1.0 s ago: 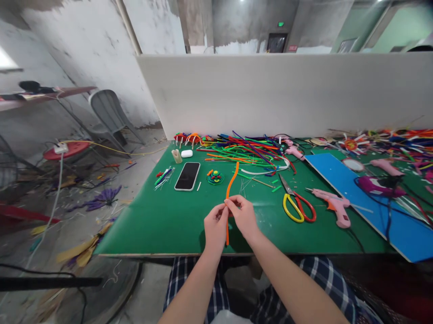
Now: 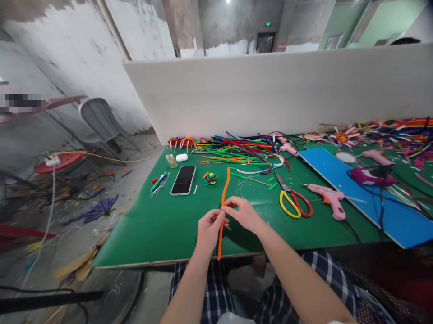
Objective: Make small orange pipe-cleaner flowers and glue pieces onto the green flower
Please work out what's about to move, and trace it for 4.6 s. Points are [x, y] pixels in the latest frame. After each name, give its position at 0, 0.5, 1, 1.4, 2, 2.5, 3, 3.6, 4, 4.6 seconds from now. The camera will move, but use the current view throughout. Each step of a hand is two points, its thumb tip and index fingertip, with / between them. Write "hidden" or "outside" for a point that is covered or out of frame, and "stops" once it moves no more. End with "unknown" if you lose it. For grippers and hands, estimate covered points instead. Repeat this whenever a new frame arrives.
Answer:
orange pipe cleaner: [223, 210] [236, 221] [239, 226] [245, 225] [247, 224] [253, 222] [258, 224] [262, 220] [271, 225] [273, 224]
left hand: [225, 212]/[226, 213] [239, 225]/[238, 230] [240, 232]/[239, 238] [247, 234]/[241, 239] [249, 231]/[245, 238] [254, 226]/[254, 228] [262, 228]/[266, 240] [262, 230]/[268, 234] [269, 240]/[275, 246] [264, 241]/[270, 255]
right hand: [224, 208]/[223, 210] [241, 195]/[242, 197] [245, 193]/[245, 192] [250, 189]/[250, 188] [257, 184]/[258, 184] [261, 181]/[260, 183] [264, 184]/[265, 186] [280, 174]/[272, 184] [284, 172]/[276, 185] [283, 170]/[281, 183]

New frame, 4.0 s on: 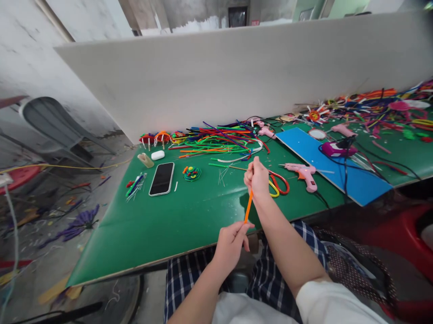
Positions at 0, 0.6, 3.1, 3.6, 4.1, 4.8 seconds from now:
orange pipe cleaner: [248, 209] [250, 208] [226, 206] [226, 203] [227, 202] [211, 221]
left hand: [247, 224]/[255, 227] [244, 225]/[251, 236] [227, 231]/[235, 237] [227, 232]/[236, 238] [220, 237]/[228, 245] [200, 227]/[218, 231]

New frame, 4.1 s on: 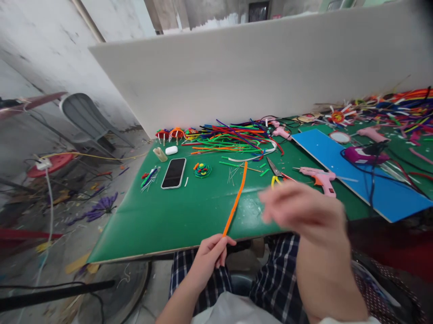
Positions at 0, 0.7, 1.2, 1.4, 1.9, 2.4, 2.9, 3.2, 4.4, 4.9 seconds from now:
orange pipe cleaner: [236, 202] [219, 219] [217, 197] [216, 193] [214, 187] [213, 184] [216, 173] [223, 176] [222, 180] [224, 182]
left hand: [227, 236]/[234, 246] [208, 224]/[224, 231] [228, 182]/[231, 183] [223, 179]/[227, 180] [218, 176]/[221, 173] [215, 173]/[218, 172] [217, 176]/[219, 173] [223, 181]/[226, 178] [224, 181]/[226, 183] [228, 184]/[229, 177]

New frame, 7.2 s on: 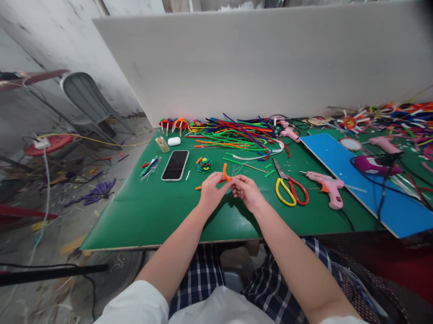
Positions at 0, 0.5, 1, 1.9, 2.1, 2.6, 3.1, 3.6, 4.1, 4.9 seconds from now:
orange pipe cleaner: [227, 178] [226, 179] [226, 178] [228, 181] [227, 182] [227, 187] [241, 173] [240, 172] [245, 162] [245, 167]
left hand: [232, 181]/[230, 182] [233, 182]/[230, 183] [231, 181]/[228, 180] [228, 179]/[226, 176] [228, 178]/[226, 177] [231, 175]/[233, 176] [237, 136]/[236, 137] [241, 149]/[229, 158] [239, 133]/[241, 148] [238, 125]/[237, 146]
right hand: [232, 179]/[233, 182] [233, 179]/[233, 182] [231, 179]/[232, 182] [231, 181]/[231, 183] [231, 181]/[229, 181] [232, 181]/[230, 183] [250, 160]/[250, 164] [245, 163]/[246, 167] [250, 164]/[251, 166] [251, 165]/[253, 169]

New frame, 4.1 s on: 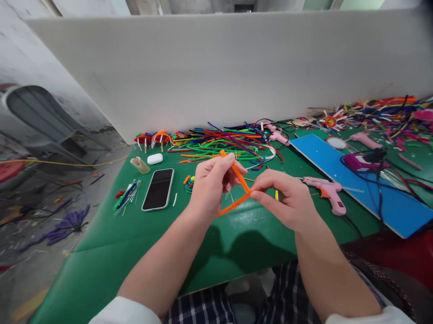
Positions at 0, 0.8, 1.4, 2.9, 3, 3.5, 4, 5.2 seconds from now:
orange pipe cleaner: [247, 194] [248, 202] [254, 168] [252, 169] [252, 170] [252, 169] [256, 171] [252, 168]
left hand: [235, 156]/[240, 176] [233, 150]/[235, 175] [255, 175]/[254, 177] [250, 175]/[252, 176] [248, 174]/[252, 174] [252, 174]/[252, 177] [251, 178]/[253, 181] [253, 173]/[252, 175]
right hand: [253, 195]/[255, 197] [254, 195]/[257, 200] [262, 171]/[258, 176] [254, 174]/[255, 176] [254, 175]/[254, 177] [255, 175]/[254, 176] [256, 173]/[256, 180] [256, 172]/[254, 174]

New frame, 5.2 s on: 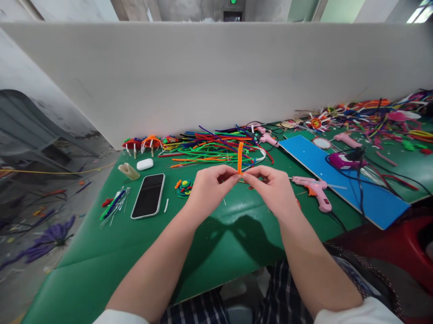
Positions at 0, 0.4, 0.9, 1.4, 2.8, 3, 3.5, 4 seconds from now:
orange pipe cleaner: [239, 171] [246, 169] [238, 188] [244, 199] [238, 198] [239, 201] [242, 184] [243, 183]
left hand: [241, 176]/[240, 178] [245, 179]/[248, 177] [239, 172]/[240, 169] [239, 175]/[236, 176] [219, 156]/[218, 155] [218, 157]/[215, 156] [250, 179]/[250, 186] [249, 178]/[251, 183]
right hand: [243, 175]/[242, 177] [249, 169]/[247, 171] [239, 174]/[239, 177] [234, 181]/[234, 185] [235, 187]/[237, 191] [235, 190]/[237, 193] [248, 171]/[249, 175] [250, 170]/[250, 173]

